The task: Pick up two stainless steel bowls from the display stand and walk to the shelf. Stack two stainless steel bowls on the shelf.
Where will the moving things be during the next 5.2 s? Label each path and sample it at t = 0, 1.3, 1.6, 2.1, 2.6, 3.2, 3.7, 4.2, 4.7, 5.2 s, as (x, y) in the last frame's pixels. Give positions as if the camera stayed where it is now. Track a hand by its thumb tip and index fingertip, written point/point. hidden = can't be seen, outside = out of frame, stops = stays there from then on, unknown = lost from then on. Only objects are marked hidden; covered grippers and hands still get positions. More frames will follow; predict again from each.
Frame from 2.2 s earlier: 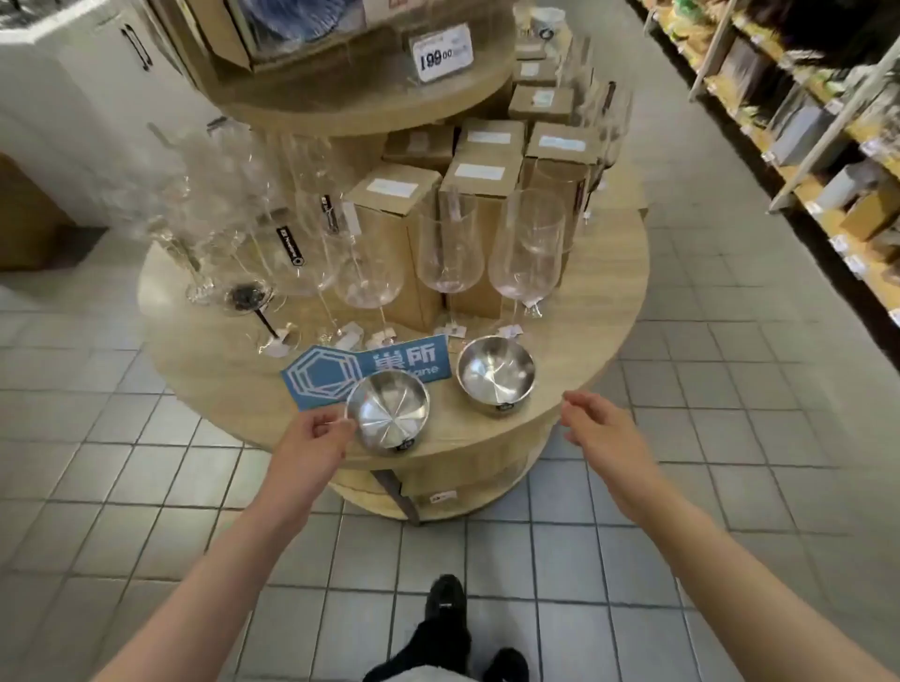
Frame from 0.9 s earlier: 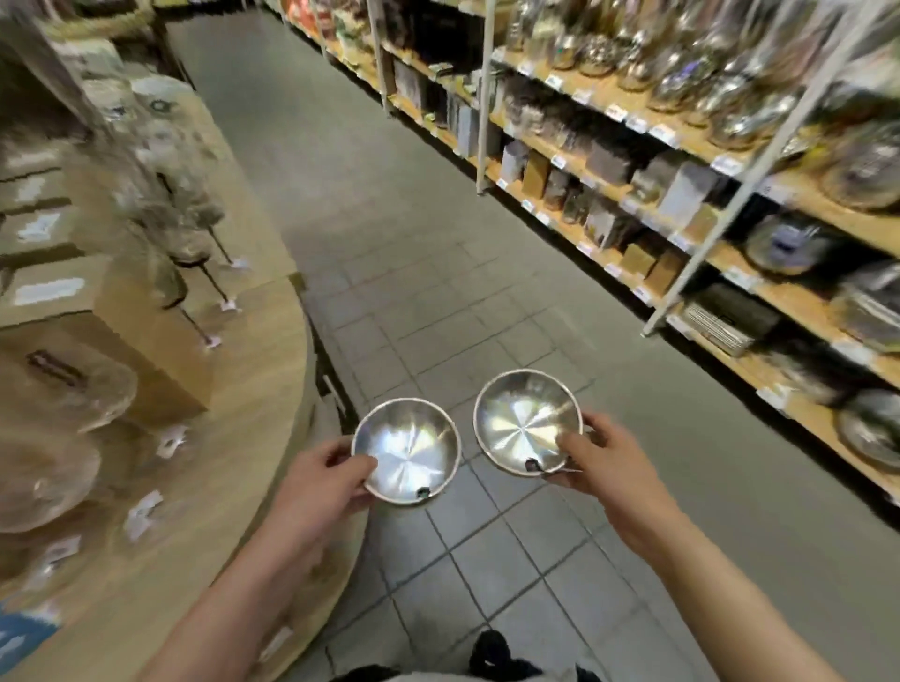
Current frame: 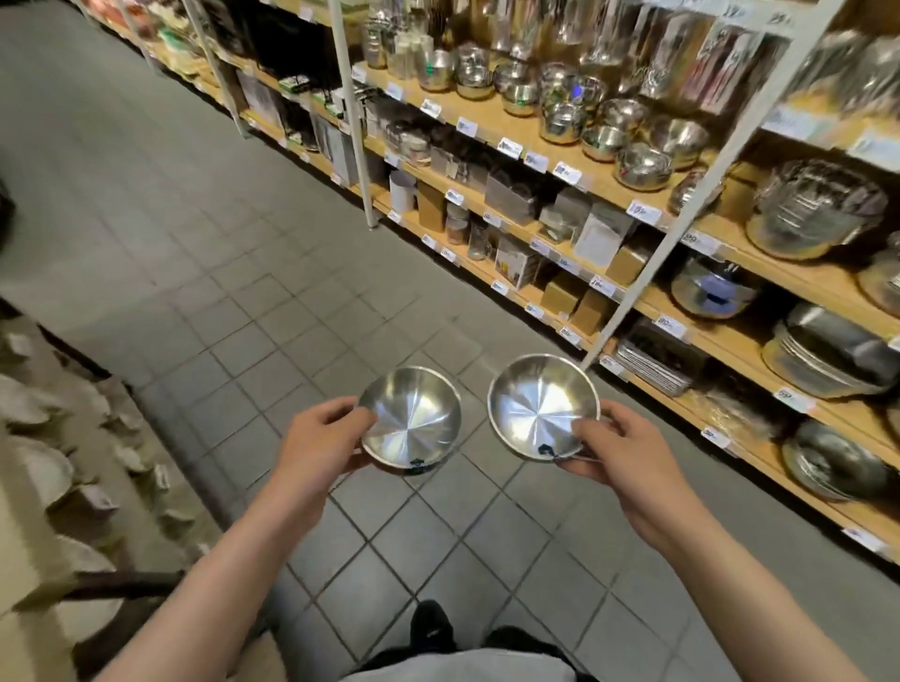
small brushed steel bowl: (409, 418) (379, 106) (431, 87) (470, 107) (475, 109) (498, 100) (517, 118) stops
small brushed steel bowl: (543, 406) (449, 87) (479, 76) (512, 99) (512, 99) (513, 100) (504, 84) (503, 89) stops
left hand: (370, 417)/(386, 416) (361, 91)/(365, 92) (417, 71)/(419, 71) (459, 95)/(463, 92) (467, 96)/(471, 96) (483, 90)/(489, 87) (507, 98)/(506, 104) stops
right hand: (573, 426)/(567, 408) (467, 115)/(465, 118) (493, 104)/(491, 105) (519, 122)/(521, 120) (520, 119)/(520, 120) (525, 124)/(523, 120) (532, 95)/(524, 101) (524, 107)/(525, 107) stops

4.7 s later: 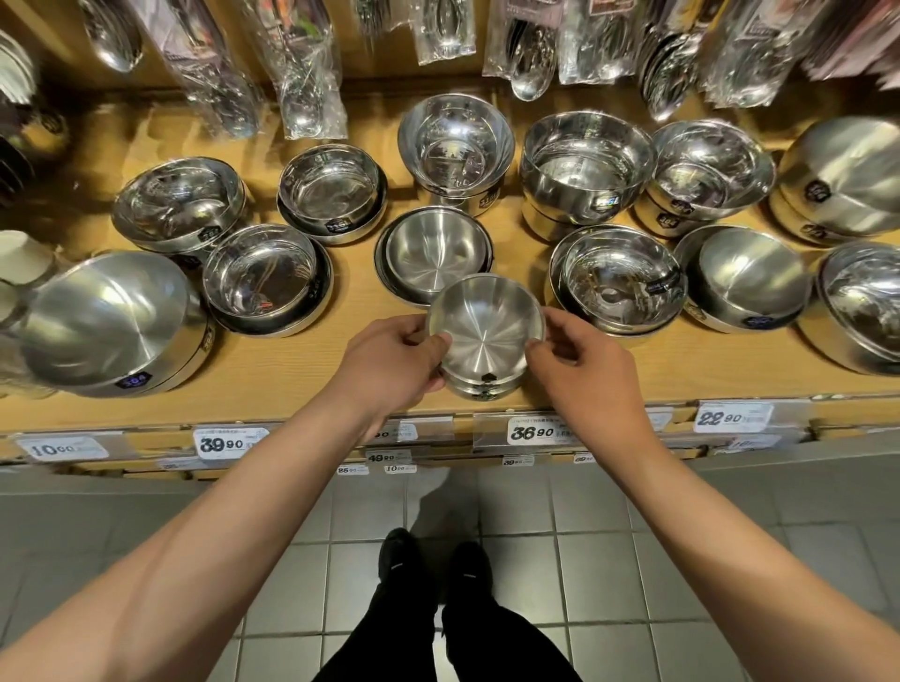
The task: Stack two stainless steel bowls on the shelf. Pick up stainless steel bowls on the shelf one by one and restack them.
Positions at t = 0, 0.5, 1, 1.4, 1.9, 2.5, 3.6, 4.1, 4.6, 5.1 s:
small brushed steel bowl: (485, 329) (485, 328) (494, 328) (485, 337) (364, 347) (349, 322) (351, 333) stops
small brushed steel bowl: (485, 382) (484, 382) (491, 381) (481, 390) (370, 399) (357, 373) hidden hidden hidden hidden
small brushed steel bowl: (436, 250) (436, 250) (436, 250) (436, 250) (436, 250) (436, 250) (435, 255) (519, 241) outside outside
left hand: (443, 332)/(451, 326) (432, 319)/(447, 334) (441, 325)/(452, 337) (434, 330)/(444, 352) (313, 350)/(330, 366) (286, 336)/(304, 354) (252, 291)/(271, 289) (327, 239)/(345, 241) (689, 303)/(699, 314) (766, 289)/(722, 268)
right hand: (530, 343)/(526, 310) (534, 333)/(526, 309) (545, 330)/(523, 321) (536, 341)/(519, 348) (415, 350)/(400, 347) (403, 322)/(400, 336) (470, 246)/(479, 233) (562, 245)/(564, 237) outside outside

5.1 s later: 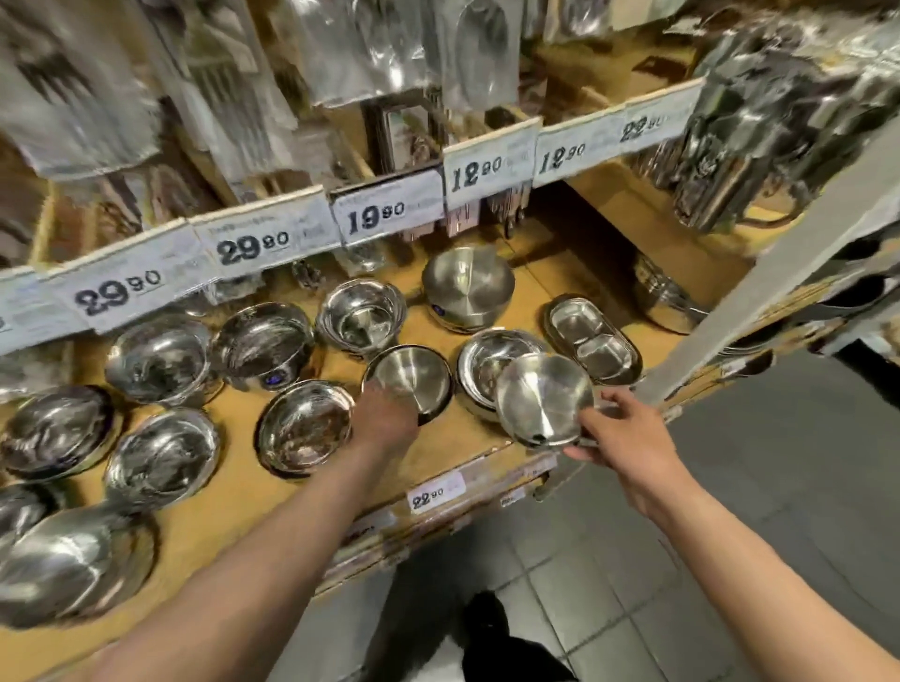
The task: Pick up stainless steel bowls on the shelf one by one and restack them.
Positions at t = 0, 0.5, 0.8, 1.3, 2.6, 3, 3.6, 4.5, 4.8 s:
small brushed steel bowl: (544, 399) (546, 383) (520, 375) (273, 420) (76, 525) (2, 533) (8, 553) outside (3, 544)
small brushed steel bowl: (412, 380) (415, 376) (411, 375) (99, 475) (39, 557) (57, 557) stops
left hand: (405, 399)/(387, 387) (410, 388)/(373, 389) (404, 380)/(379, 376) (65, 507)/(48, 501) outside outside outside outside outside
right hand: (576, 415)/(575, 396) (576, 396)/(572, 378) (551, 390)/(549, 368) (310, 430)/(314, 412) (117, 532)/(121, 510) (52, 527)/(53, 512) (59, 541)/(54, 530) (44, 511)/(35, 534) (74, 492)/(55, 517)

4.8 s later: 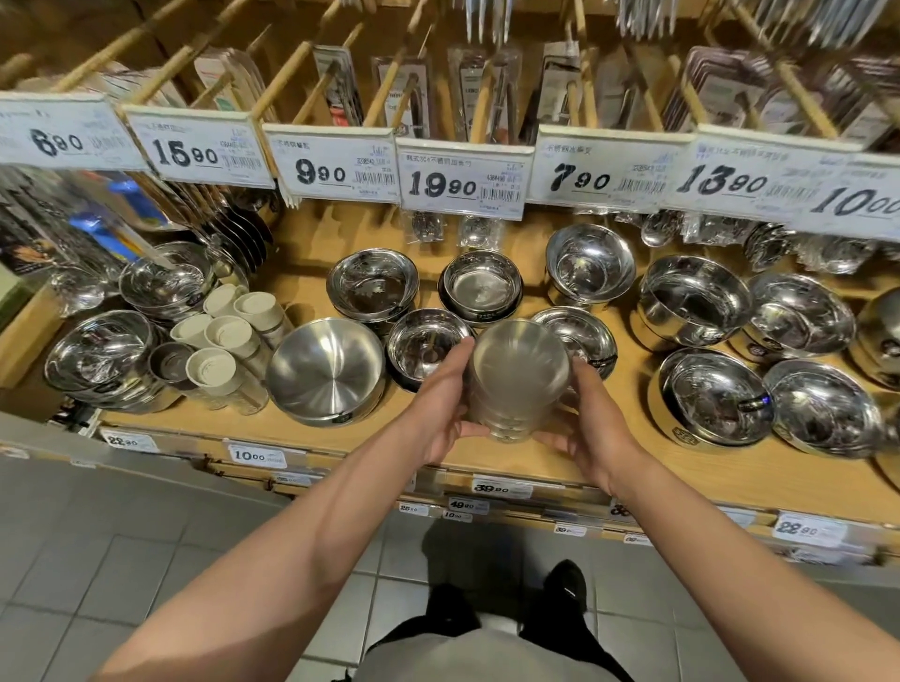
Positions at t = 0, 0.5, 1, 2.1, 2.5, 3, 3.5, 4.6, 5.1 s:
polished wide-rimmed steel bowl: (578, 340) (578, 340) (579, 343) (737, 421) (855, 497) outside outside outside outside
polished wide-rimmed steel bowl: (821, 408) (821, 408) (821, 408) (821, 408) (821, 408) (821, 408) (821, 408) (821, 408) (800, 443)
polished shallow steel bowl: (713, 399) (713, 399) (713, 399) (713, 399) (713, 399) (713, 399) (714, 400) (676, 405) (676, 405)
left hand: (477, 337)/(498, 353) (443, 360)/(464, 378) (413, 363)/(433, 373) (471, 306)/(484, 301) (716, 430)/(715, 424) (830, 457)/(808, 433) (708, 408)/(660, 402) (802, 402)/(783, 382) (806, 477)/(769, 454)
right hand: (570, 353)/(538, 363) (598, 390)/(586, 394) (591, 371)/(596, 370) (751, 457)/(786, 465) (851, 538)/(873, 529) outside outside outside outside

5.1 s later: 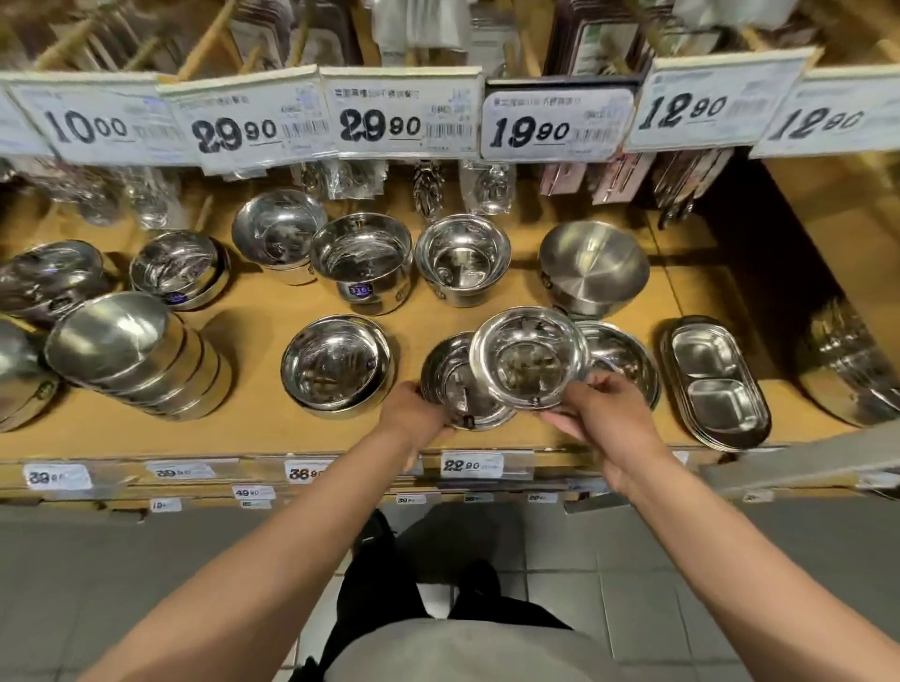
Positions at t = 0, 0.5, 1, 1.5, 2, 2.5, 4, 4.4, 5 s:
polished wide-rimmed steel bowl: (529, 357) (470, 383) (479, 381) (481, 381) (480, 408) stops
polished wide-rimmed steel bowl: (461, 382) (474, 413) (474, 413) (472, 412) hidden hidden hidden hidden hidden
polished wide-rimmed steel bowl: (619, 363) (619, 363) (619, 363) (619, 363) (619, 363) (597, 373) (468, 366) stops
left hand: (457, 415)/(441, 398) (428, 386)/(431, 384) (434, 392)/(422, 379) (429, 377)/(422, 363) (425, 377)/(406, 361) (457, 379)/(449, 362) (418, 380)/(416, 373) (430, 388)/(418, 374) (431, 383)/(417, 367)
right hand: (555, 387)/(559, 378) (506, 400)/(513, 394) (509, 390)/(527, 383) (511, 392)/(526, 392) (565, 380)/(568, 380) (644, 394)/(656, 395) (519, 367)/(497, 359) (519, 366)/(519, 357) (527, 374)/(530, 371)

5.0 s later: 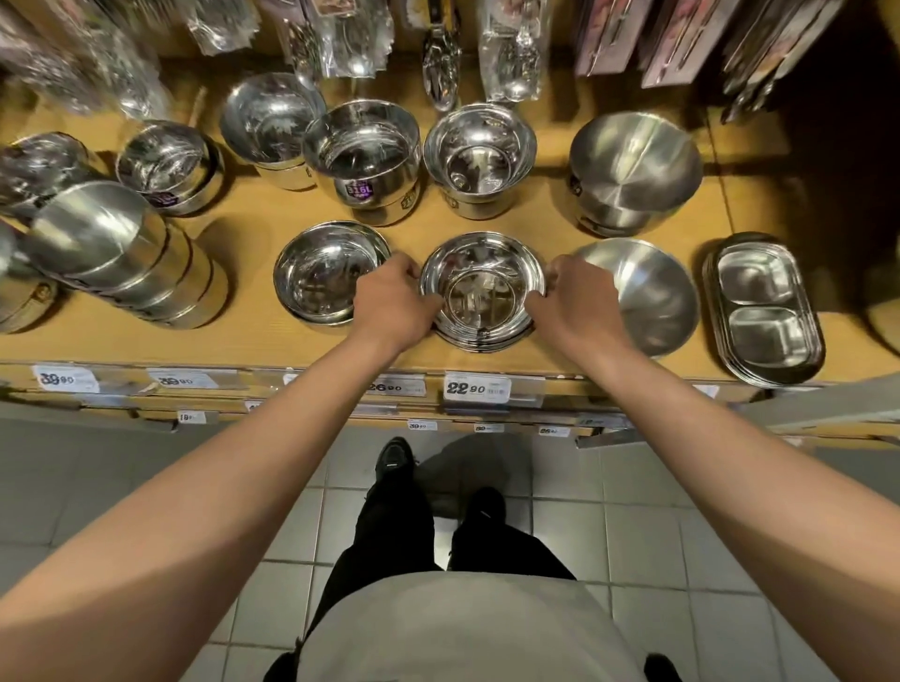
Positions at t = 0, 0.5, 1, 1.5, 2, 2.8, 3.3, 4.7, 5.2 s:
polished deep steel bowl: (273, 121) (273, 121) (273, 121) (273, 121) (273, 129) (246, 134) (205, 134) (236, 127) (310, 192)
polished deep steel bowl: (39, 172) (39, 172) (39, 172) (39, 172) (39, 172) (39, 172) (39, 172) outside outside
left hand: (435, 299)/(421, 282) (363, 276)/(366, 274) (70, 223)/(81, 218) outside (3, 218)/(14, 211) outside outside outside outside
right hand: (543, 292)/(547, 290) (510, 243)/(521, 240) (313, 213)/(309, 226) (216, 174)/(222, 184) (234, 144)/(258, 174) (225, 153)/(233, 150) (189, 163)/(167, 136) (213, 159)/(198, 140) (293, 245)/(285, 222)

